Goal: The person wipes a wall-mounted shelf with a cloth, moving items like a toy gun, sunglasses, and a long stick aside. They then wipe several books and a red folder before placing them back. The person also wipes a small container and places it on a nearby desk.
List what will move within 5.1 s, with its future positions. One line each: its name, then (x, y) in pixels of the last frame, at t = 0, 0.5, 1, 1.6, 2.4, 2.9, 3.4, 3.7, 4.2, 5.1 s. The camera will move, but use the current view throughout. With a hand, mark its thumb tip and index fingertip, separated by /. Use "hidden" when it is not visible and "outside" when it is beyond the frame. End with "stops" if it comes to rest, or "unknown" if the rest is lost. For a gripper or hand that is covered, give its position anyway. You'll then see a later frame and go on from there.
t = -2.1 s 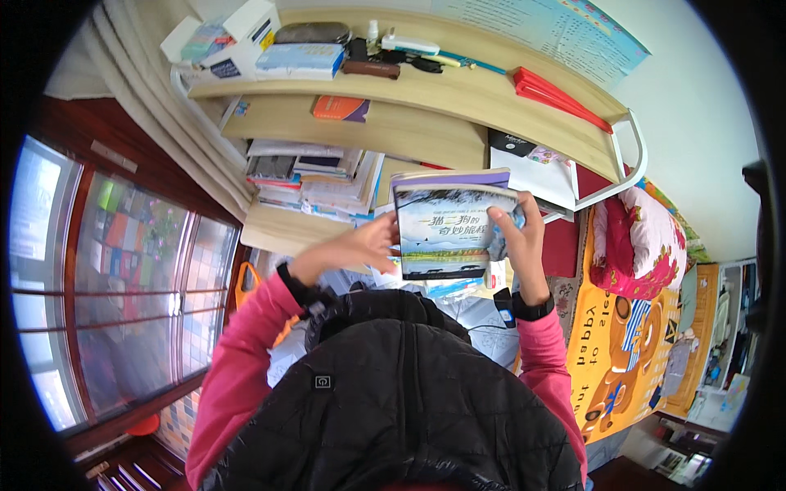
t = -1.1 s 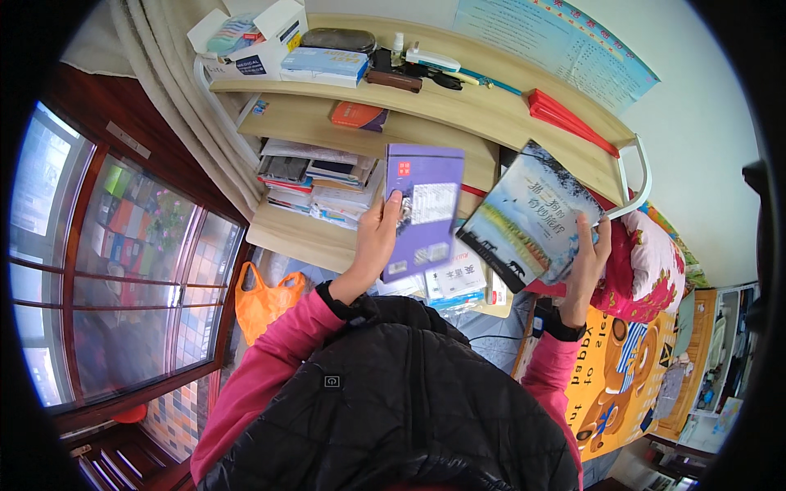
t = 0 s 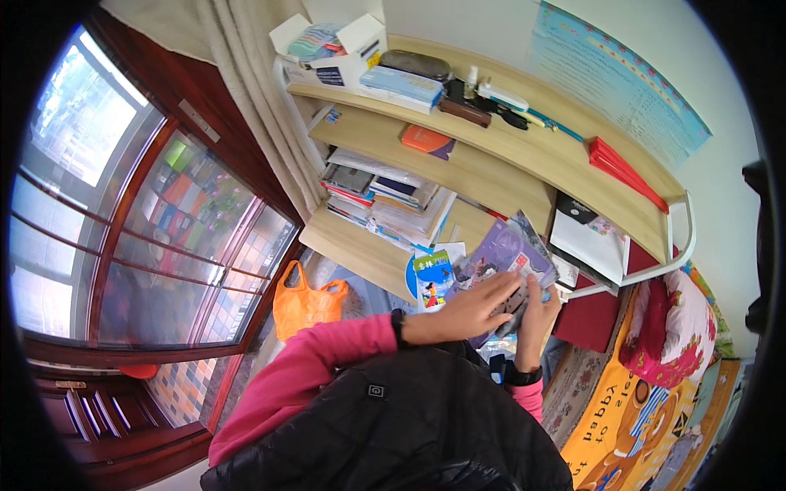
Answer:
purple book: (504, 264) (447, 313) (390, 287) (359, 254) (358, 262) stops
blue striped cloth: (513, 309) (481, 323) (426, 310) (488, 186) (455, 179) (386, 233) (335, 199) (344, 206) (293, 178) (332, 209)
orange dictionary: (427, 141) (427, 141) (427, 141) (427, 141) (429, 143) (358, 171) (345, 179) (349, 194) (359, 186) (336, 209)
left hand: (506, 317)/(518, 280) (437, 320)/(436, 300) (376, 288)/(378, 285) (351, 257)/(351, 255) (352, 266)/(331, 258) (367, 189)/(358, 176) (347, 208)/(335, 181) (336, 223)/(335, 178) (336, 223)/(338, 195) (330, 228)/(332, 206)
right hand: (534, 277)/(531, 276) (484, 286)/(479, 285) (407, 283)/(406, 288) (484, 159)/(493, 155) (449, 155)/(450, 159) (377, 197)/(379, 194) (337, 218)/(321, 197) (337, 195)/(310, 180) (306, 187)/(291, 166) (349, 224)/(338, 207)

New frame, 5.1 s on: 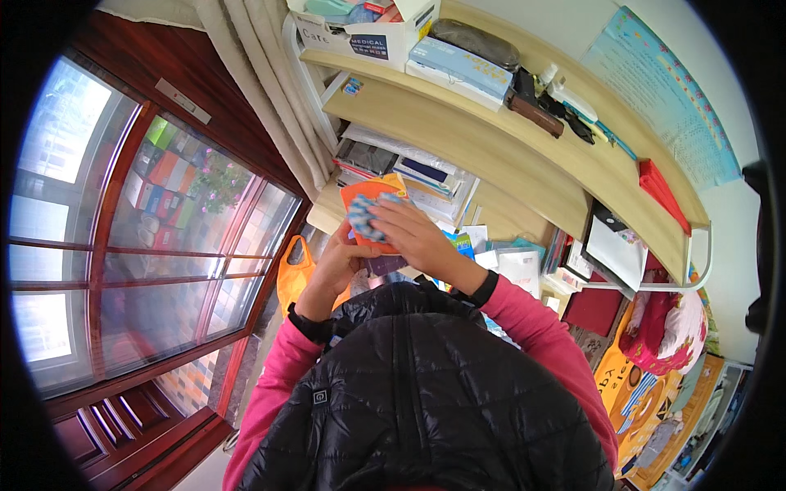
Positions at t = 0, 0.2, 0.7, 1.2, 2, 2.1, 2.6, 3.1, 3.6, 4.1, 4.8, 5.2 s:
blue striped cloth: (370, 216) (491, 193) (518, 164) (518, 164) (518, 164) (518, 164) (509, 157) (486, 125) (428, 106) (365, 92) (348, 108) (527, 155)
orange dictionary: (376, 218) (351, 223) (308, 278) (295, 271) (348, 203) (351, 207) (334, 232) (289, 294) (293, 307) (291, 302) (292, 297) (301, 297)
small blue packet: (352, 86) (352, 86) (352, 86) (355, 90) (355, 205) (356, 208) (315, 232) (272, 294) (277, 307) (274, 302) (276, 297) (283, 296)
left hand: (374, 247)/(371, 214) (341, 252)/(341, 217) (287, 285)/(296, 269) (278, 273)/(282, 263) (363, 220)/(347, 200) (362, 225)/(350, 207) (323, 237)/(319, 222) (276, 297)/(274, 288) (279, 309)/(280, 303) (274, 304)/(277, 297) (276, 300)/(279, 292) (285, 299)/(287, 292)
right hand: (396, 240)/(383, 221) (498, 185)/(495, 174) (443, 129)/(442, 114) (356, 96)/(367, 73) (352, 217)/(361, 193) (359, 220)/(366, 199) (495, 159)/(505, 141) (470, 134)/(473, 116) (366, 85)/(365, 80) (351, 90)/(345, 87) (361, 118)/(349, 107) (515, 156)/(513, 145)

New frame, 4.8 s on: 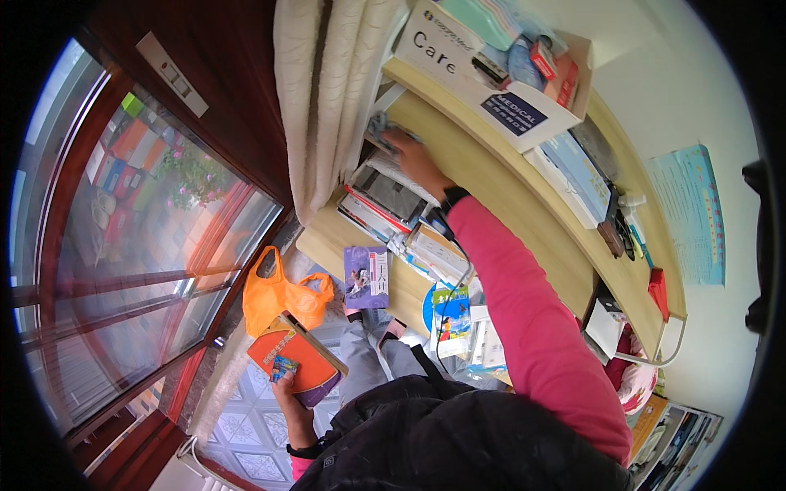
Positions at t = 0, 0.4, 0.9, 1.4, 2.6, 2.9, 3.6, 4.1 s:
blue striped cloth: (381, 130) (550, 226) (437, 107) (582, 275) (522, 245) (516, 240) (498, 227) (556, 278)
orange dictionary: (296, 360) (305, 360) (290, 382) (305, 369) (309, 347) (340, 364) (372, 365) (323, 395)
small blue packet: (284, 368) (294, 368) (278, 391) (290, 379) (287, 349) (319, 373) (354, 371) (307, 403)
left hand: (286, 374)/(283, 357) (297, 373)/(292, 356) (281, 394)/(279, 381) (294, 385)/(291, 368) (319, 377)/(291, 344) (348, 390)/(322, 357) (368, 387)/(358, 360) (320, 412)/(313, 393)
right hand: (404, 153)/(391, 135) (547, 232)/(547, 219) (422, 119)/(423, 108) (571, 253)/(577, 250) (505, 238)/(520, 233) (542, 230)/(549, 219) (480, 245)/(493, 227) (542, 274)/(558, 270)

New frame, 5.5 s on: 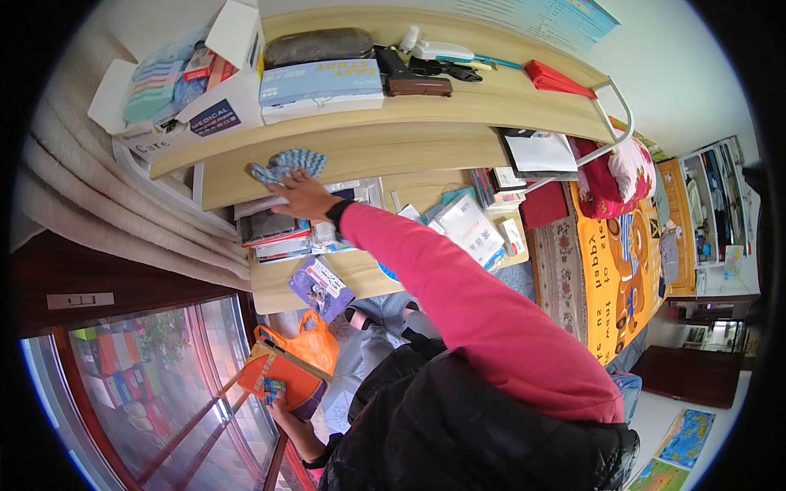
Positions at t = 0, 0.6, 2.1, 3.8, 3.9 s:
blue striped cloth: (289, 166) (494, 169) (489, 142) (446, 198) (461, 208)
orange dictionary: (284, 379) (366, 354) (418, 335) (361, 275) (361, 275)
small blue packet: (274, 390) (351, 366) (409, 340) (362, 274) (362, 274)
left hand: (295, 399)/(275, 387) (349, 372)/(339, 353) (407, 341)/(396, 330) (408, 277)/(397, 266) (416, 266)/(406, 253)
right hand: (275, 211)/(270, 184) (487, 188)/(490, 176) (497, 126)/(500, 119) (460, 200)/(447, 187) (473, 212)/(460, 200)

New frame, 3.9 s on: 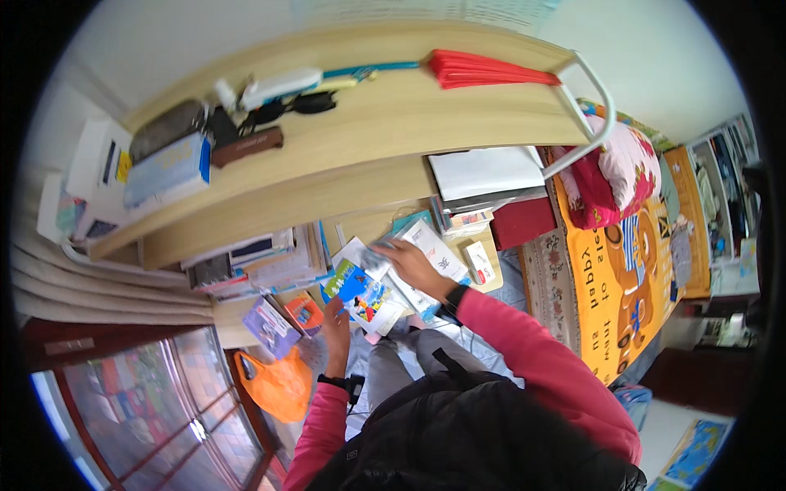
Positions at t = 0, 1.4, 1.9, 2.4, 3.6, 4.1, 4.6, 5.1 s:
blue striped cloth: (376, 254) (543, 279) (523, 274) (530, 309) (540, 319) (544, 235) (503, 163) (503, 228)
black marker case: hidden (452, 166) (405, 265) (366, 238) (370, 221) stops
pink pen holder: (488, 142) (488, 142) (488, 142) (488, 142) (488, 142) (488, 142) (498, 142) (471, 172)
left hand: (345, 312)/(334, 298) (450, 166)/(414, 133) (411, 287)/(359, 268) (374, 248)/(344, 240) (354, 264)/(352, 256) (424, 225)/(425, 221) (498, 143)/(485, 126) (484, 199)/(441, 157)
right hand: (392, 256)/(374, 244) (555, 281)/(548, 272) (538, 272)/(529, 265) (541, 305)/(534, 301) (545, 308)/(542, 307) (552, 222)/(547, 207) (500, 144)/(494, 133) (499, 209)/(488, 165)

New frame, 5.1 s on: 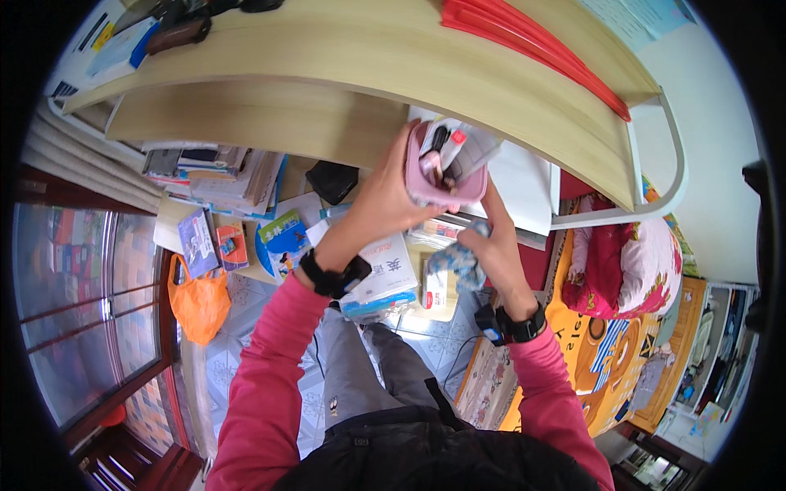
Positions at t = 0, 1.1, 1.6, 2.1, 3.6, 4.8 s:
blue striped cloth: (457, 260) (420, 349) (430, 353) (441, 346) (441, 332) outside
pink pen holder: (447, 163) (296, 201) (305, 197) (308, 207) stops
pink and white pencil sharpener: hidden (540, 133) (540, 133) hidden (441, 303) outside
left hand: (448, 209)/(414, 124) (314, 208)/(280, 197) (320, 203)/(293, 186) (315, 222)/(297, 199) (379, 290)/(416, 274) outside
right hand: (466, 232)/(481, 169) (424, 331)/(417, 303) (435, 336)/(429, 314) (450, 327)/(443, 309) (431, 324)/(452, 294) outside

